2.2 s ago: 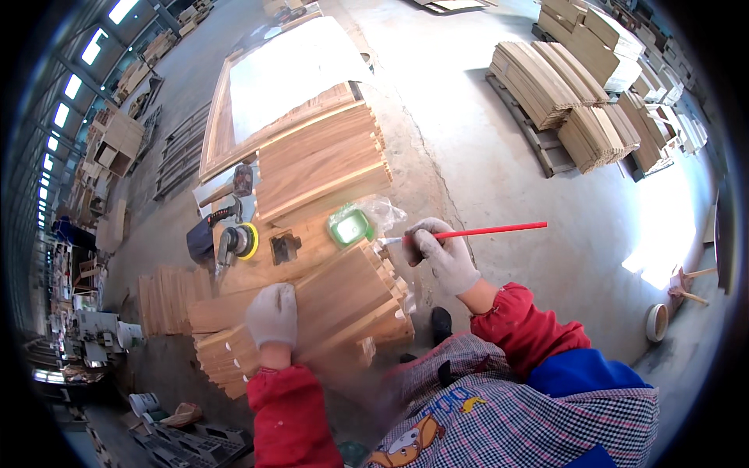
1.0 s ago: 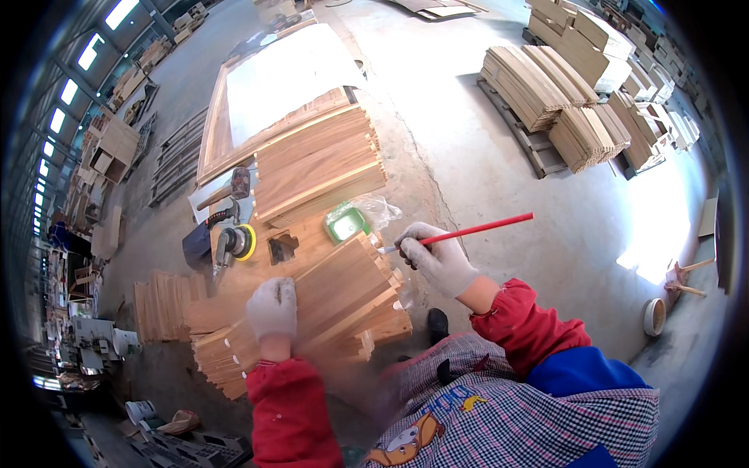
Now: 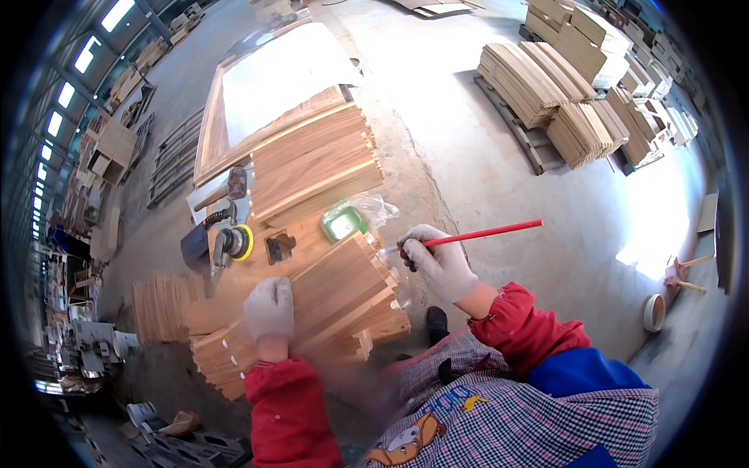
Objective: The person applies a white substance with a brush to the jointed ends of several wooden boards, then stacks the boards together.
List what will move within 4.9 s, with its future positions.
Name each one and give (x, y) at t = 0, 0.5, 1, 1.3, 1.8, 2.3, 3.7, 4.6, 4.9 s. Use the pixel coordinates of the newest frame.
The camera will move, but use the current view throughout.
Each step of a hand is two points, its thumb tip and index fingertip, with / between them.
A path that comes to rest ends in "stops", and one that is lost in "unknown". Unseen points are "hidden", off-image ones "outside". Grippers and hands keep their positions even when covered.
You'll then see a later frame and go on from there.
red-handled glue brush: (463, 236) (467, 241) (470, 237) (466, 242) (472, 242) (474, 262) (486, 262) (472, 245) (463, 250)
left hand: (284, 282)/(280, 284) (284, 282)/(280, 284) (285, 281)/(281, 283) (285, 282)/(282, 284) (284, 281)/(281, 285) (285, 280)/(281, 283) (285, 281)/(281, 284) (349, 329)/(329, 266) (310, 296)/(288, 262)
right hand: (409, 246)/(403, 247) (414, 245)/(409, 245) (420, 242)/(412, 244) (420, 246)/(414, 247) (418, 253)/(412, 255) (423, 273)/(421, 273) (431, 267)/(427, 265) (426, 238)/(418, 231) (412, 238)/(404, 230)

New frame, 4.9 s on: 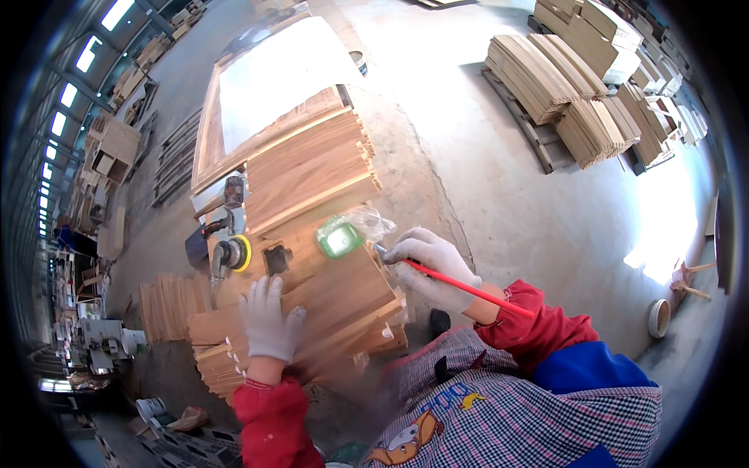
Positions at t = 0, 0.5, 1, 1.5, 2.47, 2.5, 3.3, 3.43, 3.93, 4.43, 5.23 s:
red-handled glue brush: (456, 283) (462, 276) (454, 236) (462, 258) (463, 264) (469, 262) (468, 276) (470, 286) (468, 238) (483, 276) (475, 306)
left hand: (305, 316)/(282, 282) (299, 307)/(285, 286) (299, 305)/(285, 287) (300, 304)/(285, 287) stops
right hand: (404, 269)/(395, 261) (407, 266)/(400, 262) (391, 239)/(395, 244) (400, 248)/(400, 245) (410, 251)/(406, 253) (413, 251)/(408, 253) (413, 265)/(413, 269) (416, 272)/(416, 277) (408, 252)/(409, 261) (430, 265)/(428, 270) (418, 292)/(425, 293)

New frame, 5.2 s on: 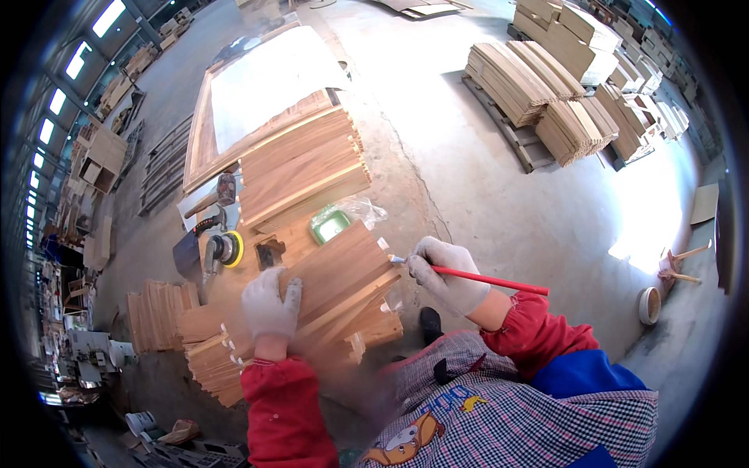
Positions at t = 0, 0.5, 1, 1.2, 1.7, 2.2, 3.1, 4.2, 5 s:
red-handled glue brush: (469, 275) (472, 280) (483, 281) (483, 276) (487, 271) (464, 227) (354, 220) stops
bunch of dovetailed boards with white glued ends: (317, 291) (317, 292) (318, 292) (318, 292) (319, 292) (319, 295) (319, 306) (321, 309) outside
stack of plain dovetailed boards: hidden hidden hidden hidden hidden hidden (300, 325) (300, 325) (267, 334)
right hand: (414, 263)/(421, 265) (426, 272)/(419, 265) (432, 277)/(424, 271) (434, 268)/(425, 264) (437, 272)/(427, 269) (412, 235)/(403, 238) (377, 242)/(372, 233) (396, 247)/(379, 218) (279, 319)/(268, 283)

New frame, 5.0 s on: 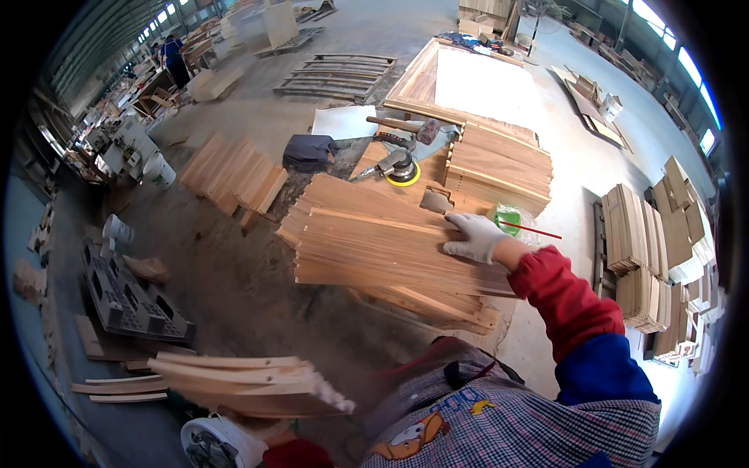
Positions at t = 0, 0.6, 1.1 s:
bunch of dovetailed boards with white glued ends: (248, 386) (219, 369) (225, 294)
stack of plain dovetailed boards: (404, 254) (385, 260) (385, 266)
left hand: (227, 404)/(230, 385) (210, 378)/(188, 380) (216, 311)/(195, 307)
right hand: (445, 248)/(448, 217) (385, 269)/(391, 221) (412, 261)/(415, 234)

